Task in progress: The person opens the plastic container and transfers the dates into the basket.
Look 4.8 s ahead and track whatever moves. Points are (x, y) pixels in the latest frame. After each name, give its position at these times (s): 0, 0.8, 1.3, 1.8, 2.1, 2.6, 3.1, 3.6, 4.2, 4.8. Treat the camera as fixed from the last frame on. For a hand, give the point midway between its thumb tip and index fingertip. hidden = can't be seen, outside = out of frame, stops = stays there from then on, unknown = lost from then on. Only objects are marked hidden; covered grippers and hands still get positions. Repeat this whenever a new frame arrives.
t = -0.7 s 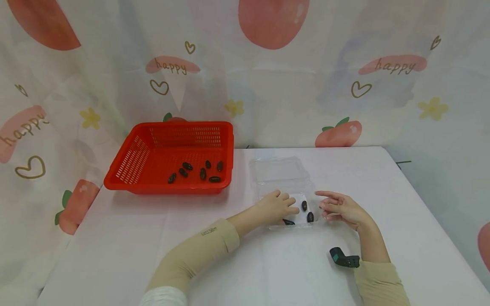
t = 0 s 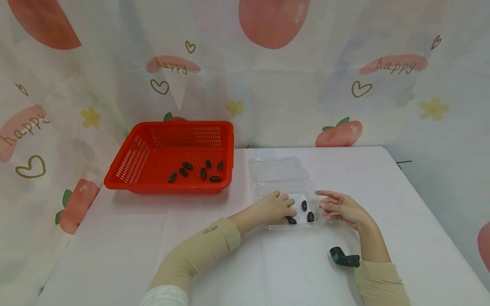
dark date: (292, 220) (286, 189) (259, 159) (221, 148) (207, 153) (198, 160) (196, 165) (192, 175) stops
left hand: (298, 219) (292, 188) (263, 160) (228, 150) (214, 154) (205, 160) (205, 162) (206, 160) (233, 153) (273, 176)

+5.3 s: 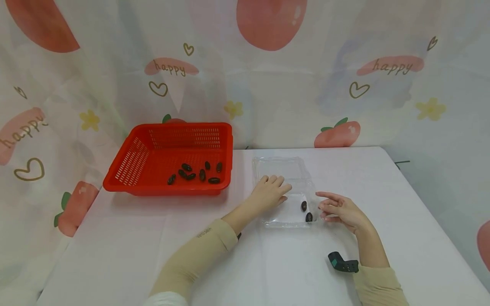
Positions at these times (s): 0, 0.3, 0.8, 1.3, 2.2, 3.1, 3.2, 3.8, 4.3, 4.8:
dark date: (304, 206) (304, 206) (304, 206) (307, 209) (307, 211) (294, 187) (289, 181) (250, 155) (222, 153) (217, 162)
left hand: (296, 193) (305, 198) (312, 206) (316, 208) (315, 210) (299, 187) (294, 182) (255, 157) (230, 154) (224, 163)

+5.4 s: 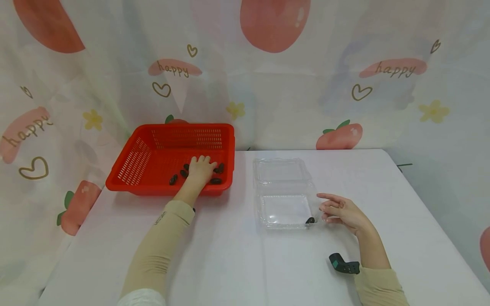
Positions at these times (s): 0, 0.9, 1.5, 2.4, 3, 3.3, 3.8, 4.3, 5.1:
dark date: (310, 221) (310, 221) (310, 221) (310, 221) (308, 216) (308, 215) (308, 216) (306, 209) (278, 175)
left hand: (224, 168) (236, 152) (279, 179) (318, 214) (317, 215) (314, 211) (315, 215) (312, 208) (282, 176)

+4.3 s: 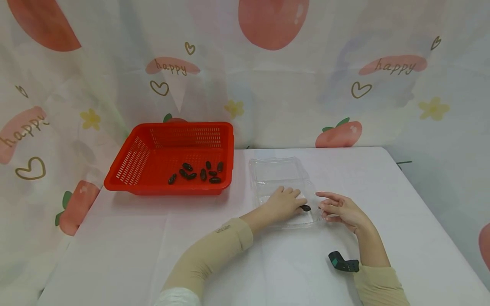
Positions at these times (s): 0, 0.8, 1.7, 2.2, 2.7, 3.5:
dark date: (305, 207) (277, 174) (205, 152) (175, 154) (168, 160) (169, 172)
left hand: (312, 207) (282, 174) (211, 154) (183, 156) (176, 161) (177, 159)

